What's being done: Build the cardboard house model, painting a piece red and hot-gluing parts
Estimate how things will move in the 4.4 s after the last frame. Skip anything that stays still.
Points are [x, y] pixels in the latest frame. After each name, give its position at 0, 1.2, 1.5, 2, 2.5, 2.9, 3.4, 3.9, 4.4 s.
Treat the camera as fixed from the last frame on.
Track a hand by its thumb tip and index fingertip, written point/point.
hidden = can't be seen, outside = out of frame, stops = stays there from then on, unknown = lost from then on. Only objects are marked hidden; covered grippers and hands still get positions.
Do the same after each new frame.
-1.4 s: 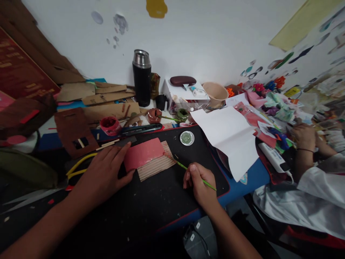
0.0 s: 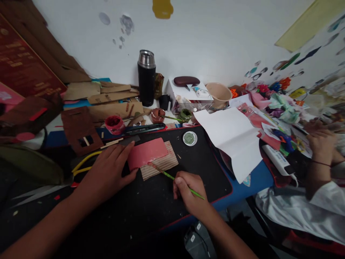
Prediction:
green-handled paintbrush: [177, 181] [185, 174] [176, 172] [177, 171] [172, 169] [178, 170] [187, 170] [195, 170] [174, 169]
right hand: [178, 175]/[175, 193] [184, 167]/[181, 185] [175, 166]/[172, 184] [177, 165]/[175, 183] [171, 165]/[169, 182] [177, 164]/[174, 181] [188, 164]/[185, 182] [196, 161]/[192, 179] [174, 164]/[171, 182]

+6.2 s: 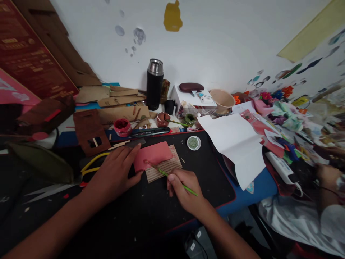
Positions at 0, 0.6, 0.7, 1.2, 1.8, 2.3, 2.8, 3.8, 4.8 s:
green-handled paintbrush: [170, 178] [189, 172] [189, 173] [181, 177] [190, 172] [198, 165] [195, 165] [175, 148] [130, 107]
red-painted cardboard piece: [153, 156] [152, 157] [152, 157] [153, 156] [152, 156] [127, 124] [111, 97] hidden [110, 98]
left hand: [141, 168]/[142, 144] [140, 168]/[141, 145] [140, 167]/[141, 145] [140, 168]/[141, 145] [137, 167]/[139, 144] [112, 143]/[106, 109] [105, 105]/[96, 90] unknown
right hand: [170, 174]/[168, 192] [190, 166]/[186, 183] [190, 167]/[186, 184] [182, 172]/[179, 190] [194, 164]/[189, 182] [209, 155]/[205, 173] [204, 156]/[198, 172] [181, 139]/[175, 158] [123, 103]/[130, 122]

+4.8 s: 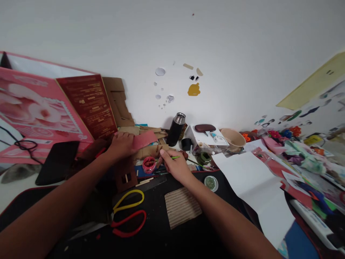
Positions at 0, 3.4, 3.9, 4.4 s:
left hand: [138, 149]/[133, 139] [179, 213]/[178, 213] [115, 163]/[109, 158] [120, 168]/[112, 161]
right hand: [160, 150]/[160, 163] [176, 202]/[173, 213] [167, 196]/[163, 204] [151, 178]/[150, 179]

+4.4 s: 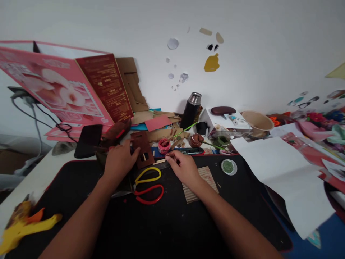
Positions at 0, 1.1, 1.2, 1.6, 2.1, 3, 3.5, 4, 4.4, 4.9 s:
brown cardboard wall with window cutouts: [142, 149] [143, 149] [143, 149] [141, 145] [136, 141] [142, 144] [140, 146] [144, 153] [146, 154] [148, 156]
small wooden stick: [161, 160] [159, 162] [159, 162] [159, 162] [163, 160] [160, 170] [157, 174] [154, 179] [157, 178] [163, 176]
left hand: [138, 147]/[131, 142] [138, 147]/[134, 139] [138, 147]/[135, 139] [137, 143]/[133, 134] [133, 140]/[133, 132] [144, 153]/[145, 144] [144, 148]/[145, 142] [150, 148]/[154, 144] [148, 151]/[152, 150] [154, 155]/[155, 153]
right hand: [167, 157]/[166, 158] [164, 163]/[164, 159] [163, 163]/[164, 159] [164, 163]/[165, 160] [168, 161]/[168, 161] [163, 173]/[164, 172] [158, 178]/[160, 176] [156, 183]/[159, 178] [155, 186]/[157, 180] [155, 188]/[160, 184]

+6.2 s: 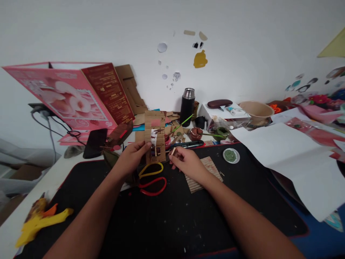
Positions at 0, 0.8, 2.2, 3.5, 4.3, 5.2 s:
brown cardboard wall with window cutouts: [155, 137] [167, 144] [165, 144] [166, 138] stops
small wooden stick: [173, 152] [167, 160] [164, 156] [166, 154] stops
left hand: [156, 145]/[156, 147] [168, 154]/[167, 154] [165, 154]/[164, 148] [168, 153]/[167, 147] stops
right hand: [169, 157]/[171, 160] [166, 165]/[170, 162] [167, 159]/[168, 159] [169, 155]/[171, 154] [168, 150]/[170, 155] [168, 152]/[171, 156]

